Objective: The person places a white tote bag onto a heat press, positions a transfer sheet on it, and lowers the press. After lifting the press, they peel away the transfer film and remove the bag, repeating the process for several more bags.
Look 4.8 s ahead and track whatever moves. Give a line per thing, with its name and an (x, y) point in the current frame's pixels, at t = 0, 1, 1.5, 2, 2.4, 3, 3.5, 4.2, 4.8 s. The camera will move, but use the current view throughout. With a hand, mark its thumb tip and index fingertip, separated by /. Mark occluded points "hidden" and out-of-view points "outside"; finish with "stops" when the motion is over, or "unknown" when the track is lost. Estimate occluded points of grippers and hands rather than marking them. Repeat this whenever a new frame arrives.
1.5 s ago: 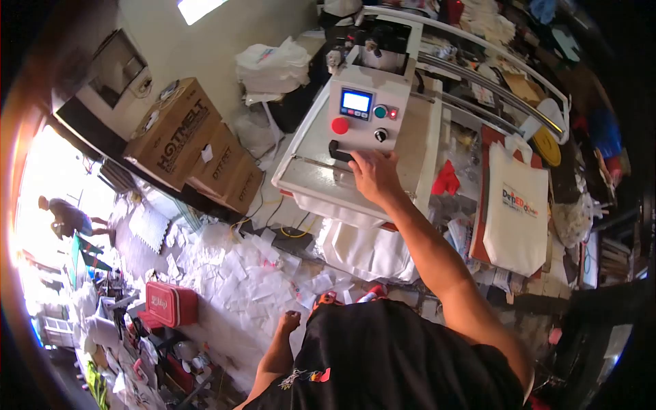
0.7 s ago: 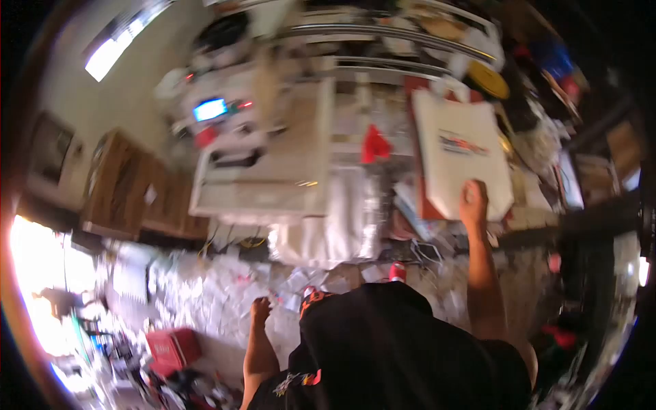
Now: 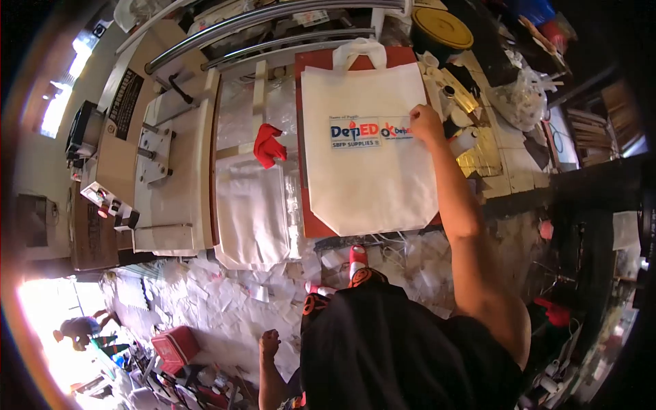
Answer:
white tote bag: (252, 215) (252, 215) (252, 215) (274, 224) (285, 263) (307, 107) (368, 144) stops
left hand: (275, 328)/(275, 329) (295, 336)/(296, 337) (299, 363)/(301, 363) (288, 360)/(290, 360) (258, 304)/(269, 301) (112, 121)/(93, 93) (316, 149)/(311, 131) (322, 163)/(311, 150) (303, 192)/(298, 188)
right hand: (412, 113)/(412, 111) (324, 259)/(317, 263) (271, 224)/(287, 220) (292, 214)/(299, 212) (293, 263)/(298, 245) (542, 52)/(514, 36) (428, 142)/(425, 132) (436, 155)/(441, 145) (453, 170)/(459, 163)

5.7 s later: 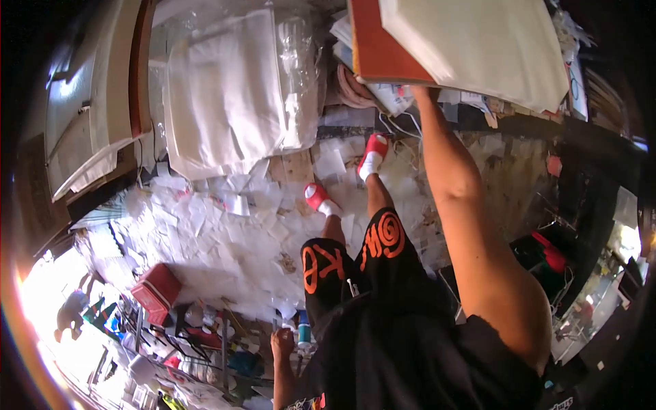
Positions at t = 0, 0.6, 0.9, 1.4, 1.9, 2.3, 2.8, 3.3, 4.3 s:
clear transfer sheet with DepEd logo: (395, 97) (412, 126) (507, 211) outside outside outside outside stops
left hand: (289, 329)/(287, 327) (324, 263)/(316, 251) (469, 211)/(459, 185) outside outside outside outside unknown
right hand: (410, 65)/(421, 54) (423, 119)/(419, 110) (530, 176)/(529, 165) unknown

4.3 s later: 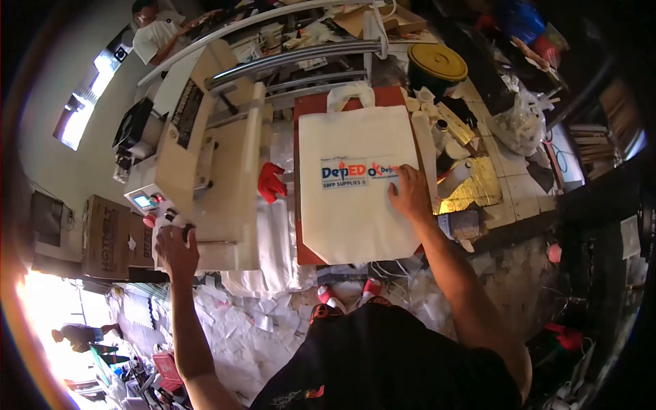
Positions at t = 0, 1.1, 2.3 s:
white heat press head with control panel: (203, 169) (348, 171) (294, 162)
clear transfer film: hidden (165, 232) (179, 208)
left hand: (188, 229)/(179, 228) (242, 316)/(240, 310) (214, 362)/(218, 365)
right hand: (395, 183)/(398, 166) (324, 236)/(340, 223) (204, 189)/(207, 186)

